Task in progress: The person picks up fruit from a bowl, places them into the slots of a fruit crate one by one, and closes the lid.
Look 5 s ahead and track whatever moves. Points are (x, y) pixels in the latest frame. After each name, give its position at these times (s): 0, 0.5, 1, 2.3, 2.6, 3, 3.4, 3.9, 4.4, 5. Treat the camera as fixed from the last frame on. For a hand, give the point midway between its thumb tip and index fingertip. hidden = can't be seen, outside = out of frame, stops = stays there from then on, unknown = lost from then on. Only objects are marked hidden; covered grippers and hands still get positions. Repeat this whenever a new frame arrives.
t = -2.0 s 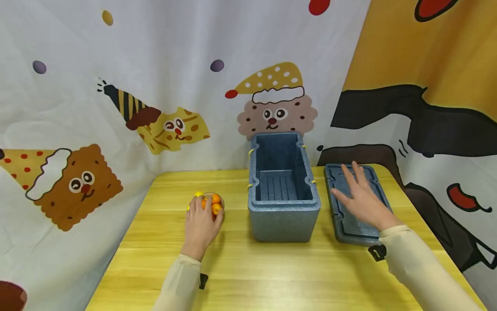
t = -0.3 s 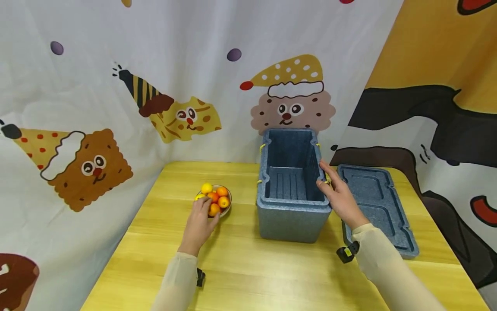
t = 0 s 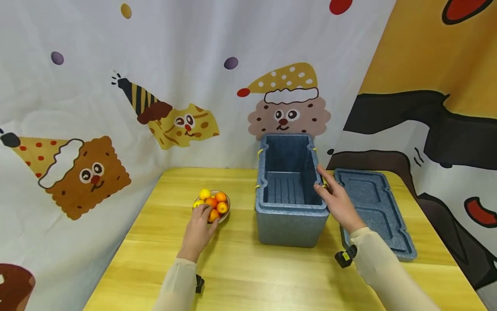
small orange-red fruit: (213, 215) (213, 214) (213, 209) (273, 134) (282, 131) (285, 133) (288, 134) (286, 133) (283, 135) (301, 184)
left hand: (216, 215) (216, 213) (216, 208) (275, 134) (284, 130) (287, 133) (289, 135) (287, 135) (283, 136) (277, 135)

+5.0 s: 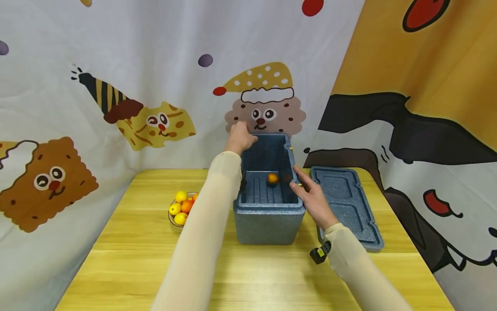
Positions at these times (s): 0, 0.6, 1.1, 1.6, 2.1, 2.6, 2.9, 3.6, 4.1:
left hand: (254, 135) (255, 136) (250, 150) (227, 169) (198, 183) (183, 203) (183, 214) stops

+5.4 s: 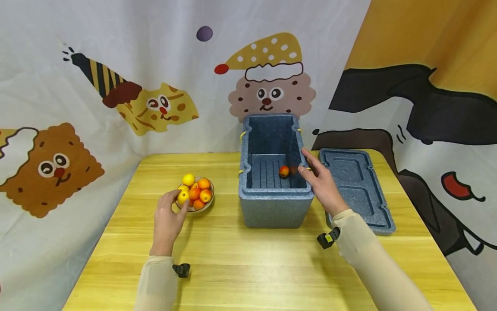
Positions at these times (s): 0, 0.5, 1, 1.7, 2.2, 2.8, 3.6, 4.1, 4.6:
small yellow fruit: (183, 197) (186, 187) (197, 165) (223, 131) (251, 121) (268, 106) (267, 111) (264, 114) (261, 114)
left hand: (185, 197) (188, 187) (199, 165) (227, 131) (254, 120) (272, 104) (270, 108) (267, 112) (264, 113)

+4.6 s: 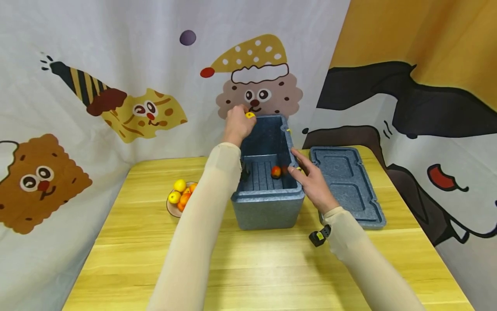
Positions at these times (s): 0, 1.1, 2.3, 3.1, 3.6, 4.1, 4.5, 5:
small yellow fruit: (249, 116) (267, 155) stops
left hand: (252, 115) (251, 114) (207, 152) (196, 180) (182, 190) (176, 196) stops

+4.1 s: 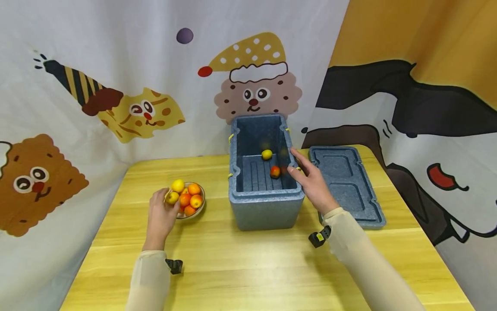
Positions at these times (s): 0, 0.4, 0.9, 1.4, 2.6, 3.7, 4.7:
small yellow fruit: (172, 198) (173, 198) (173, 197) (174, 197) (168, 191) (182, 155) (204, 134)
left hand: (174, 197) (174, 199) (174, 198) (175, 197) (168, 193) (184, 155) (210, 133)

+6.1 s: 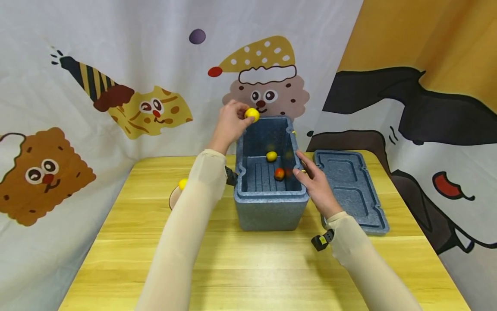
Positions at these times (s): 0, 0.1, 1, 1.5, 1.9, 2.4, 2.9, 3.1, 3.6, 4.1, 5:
small yellow fruit: (252, 115) (252, 115) (263, 159) stops
left hand: (254, 114) (253, 114) (253, 110) (253, 109) (253, 116) (241, 135) (213, 162) (207, 169) (201, 189) (199, 195) (203, 198)

